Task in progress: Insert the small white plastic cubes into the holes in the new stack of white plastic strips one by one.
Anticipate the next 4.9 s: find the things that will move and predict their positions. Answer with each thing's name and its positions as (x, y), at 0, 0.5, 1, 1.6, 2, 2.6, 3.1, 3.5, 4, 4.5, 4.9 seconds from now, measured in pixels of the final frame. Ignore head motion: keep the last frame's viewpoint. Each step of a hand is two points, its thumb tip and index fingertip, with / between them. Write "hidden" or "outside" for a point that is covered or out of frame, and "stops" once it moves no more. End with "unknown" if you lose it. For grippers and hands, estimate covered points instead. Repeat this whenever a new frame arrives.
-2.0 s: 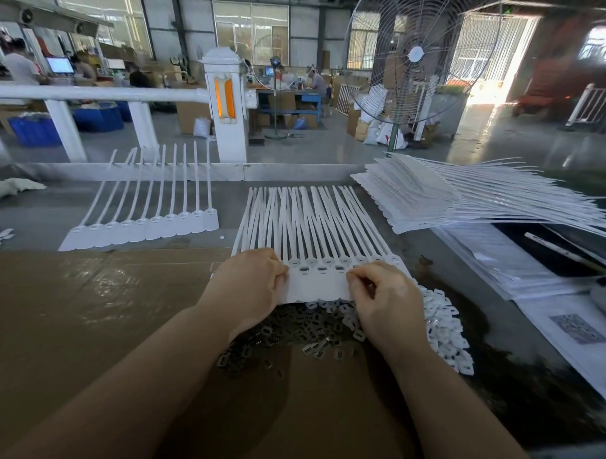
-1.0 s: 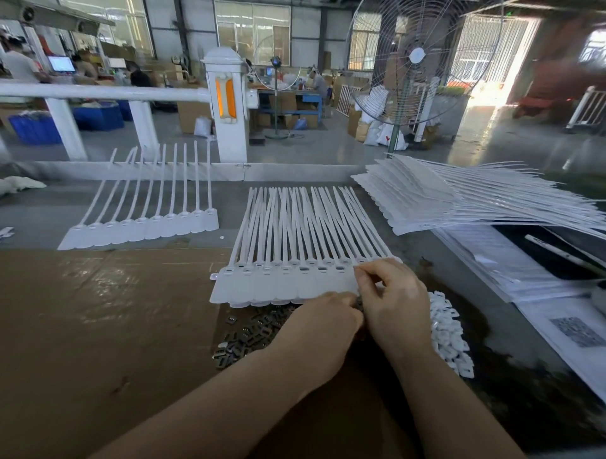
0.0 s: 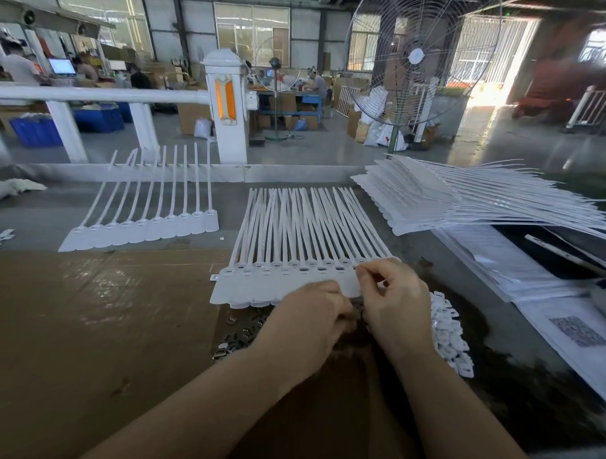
small white plastic cube: hidden (348, 327) (348, 327) (348, 327) (348, 327) (348, 327) (334, 293) (323, 267) hidden hidden hidden
left hand: (360, 309)/(368, 303) (303, 254)/(306, 253) (301, 259)/(310, 262) (309, 268)/(310, 272) (297, 267)/(310, 265) (336, 288)/(345, 282) (357, 312)/(362, 307) (323, 267)/(327, 266) (319, 258)/(323, 260) stops
right hand: (362, 269)/(357, 270) (355, 274)/(353, 277) stops

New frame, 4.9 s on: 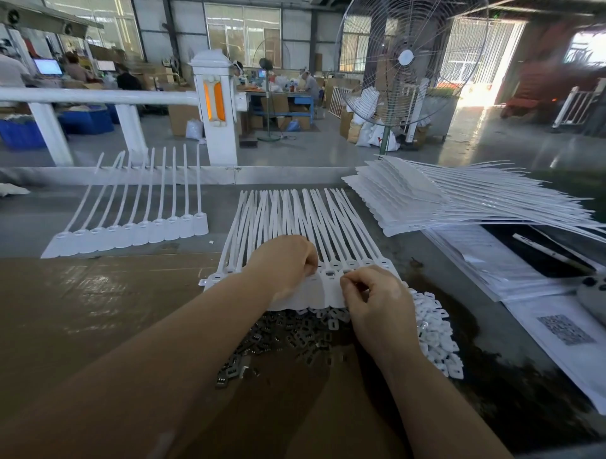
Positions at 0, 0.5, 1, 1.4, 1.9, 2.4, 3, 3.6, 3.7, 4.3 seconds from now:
left hand: (309, 261)/(316, 264) (295, 270)/(318, 263) (291, 271)/(316, 261) (245, 239)/(248, 241) (238, 261)/(240, 256) (234, 265)/(235, 258) (249, 268)/(240, 257) (241, 265)/(237, 256) (240, 265)/(236, 257) (234, 259)/(224, 253)
right hand: (344, 279)/(342, 282) (345, 279)/(343, 282) (345, 280)/(343, 283) (344, 280)/(342, 284) (343, 281)/(342, 284) (343, 280)/(342, 283) (343, 280)/(342, 282) (346, 270)/(344, 276) (351, 267)/(348, 274) (355, 267)/(350, 275)

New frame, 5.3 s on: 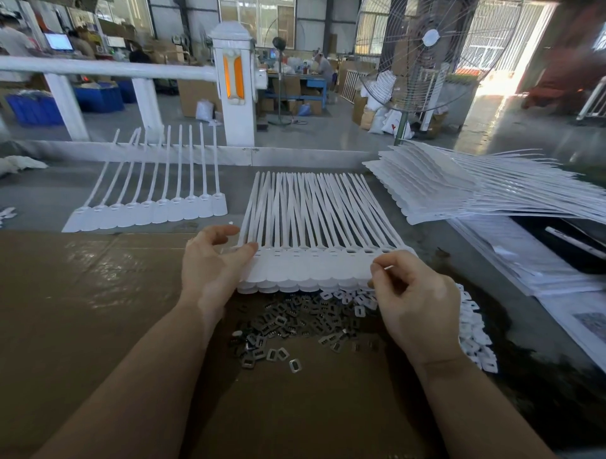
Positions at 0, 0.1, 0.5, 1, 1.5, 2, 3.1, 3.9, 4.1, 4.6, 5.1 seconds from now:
small white plastic cube: hidden hidden hidden hidden hidden hidden (358, 273) (371, 260) stops
left hand: (255, 239)/(238, 225) (257, 238)/(239, 228) (262, 250)/(248, 226) (261, 248)/(247, 228) (254, 246)/(247, 231) (254, 248)/(249, 235) (252, 247)/(247, 231) (249, 262)/(256, 234) (245, 267)/(254, 241) (261, 252)/(252, 233) (247, 246)/(232, 226)
right hand: (376, 266)/(375, 268) (376, 264)/(376, 269) (376, 265)/(374, 270) (377, 266)/(373, 270) (370, 277)/(368, 279) (362, 288)/(363, 292) (355, 278)/(354, 271) (373, 265)/(369, 257) stops

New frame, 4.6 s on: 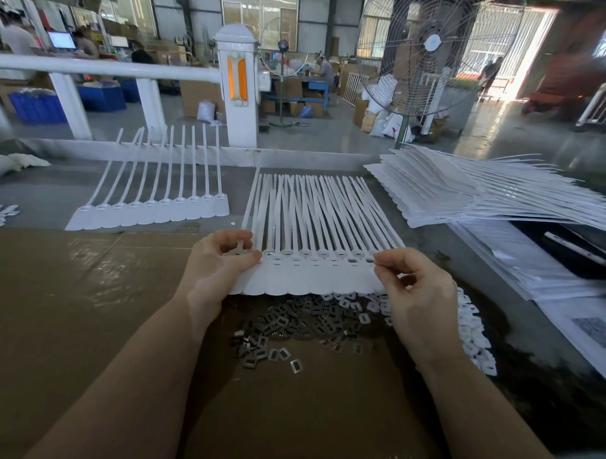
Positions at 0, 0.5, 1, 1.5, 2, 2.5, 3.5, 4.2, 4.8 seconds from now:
small white plastic cube: (374, 262) (372, 263) (372, 261) (361, 246) (355, 247) (353, 248) hidden hidden hidden
small white plastic cube: (364, 318) (364, 318) (364, 318) (364, 318) (364, 318) (364, 318) (364, 318) (370, 275) (375, 247)
left hand: (263, 253)/(254, 234) (249, 246)/(235, 227) (249, 246)/(237, 227) (258, 247)/(247, 230) (264, 249)/(254, 233) stops
right hand: (375, 266)/(371, 259) (375, 267)/(369, 258) (377, 266)/(370, 257) (363, 245)/(359, 239) (357, 246)/(352, 242) (354, 250)/(350, 246) (361, 291)/(349, 289) (363, 302)/(356, 302) (379, 243)/(372, 249)

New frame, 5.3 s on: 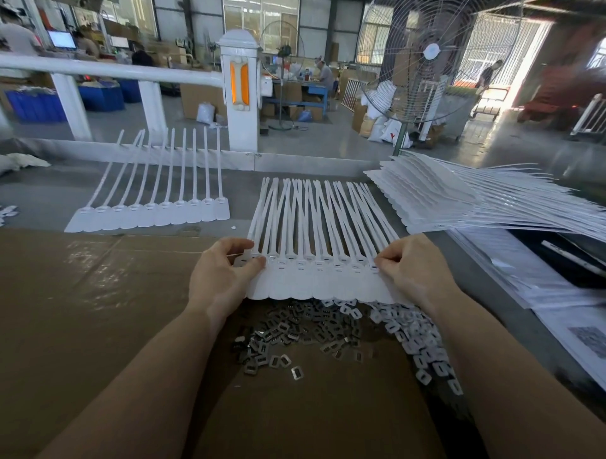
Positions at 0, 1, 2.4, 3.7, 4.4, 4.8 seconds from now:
small white plastic cube: (376, 316) (376, 316) (376, 316) (373, 318) (367, 287) (366, 291)
right hand: (380, 256)/(374, 263) (376, 257)/(368, 264) (371, 261)/(376, 260) (366, 309)/(363, 306) (369, 291)/(358, 279) (366, 298)/(359, 278)

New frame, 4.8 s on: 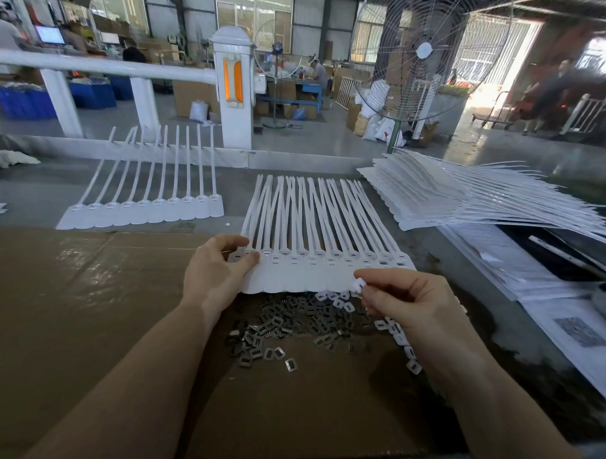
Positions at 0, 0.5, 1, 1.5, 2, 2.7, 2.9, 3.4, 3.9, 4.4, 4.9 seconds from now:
small white plastic cube: (359, 285) (356, 286) (358, 284) (387, 260) (383, 256) hidden hidden hidden hidden hidden hidden
small white plastic cube: (381, 325) (381, 325) (381, 325) (381, 325) (381, 325) (381, 325) (381, 325) (381, 325) (381, 323) (375, 297) (396, 272)
right hand: (359, 291)/(352, 272) (357, 292)/(356, 278) (360, 291)/(355, 275) (389, 258)/(384, 256) (386, 251)/(379, 256) (398, 263)/(379, 257) (402, 270)/(384, 261) (393, 272)/(381, 255) (373, 303)/(367, 302) (374, 292)/(370, 291) (399, 272)/(386, 259)

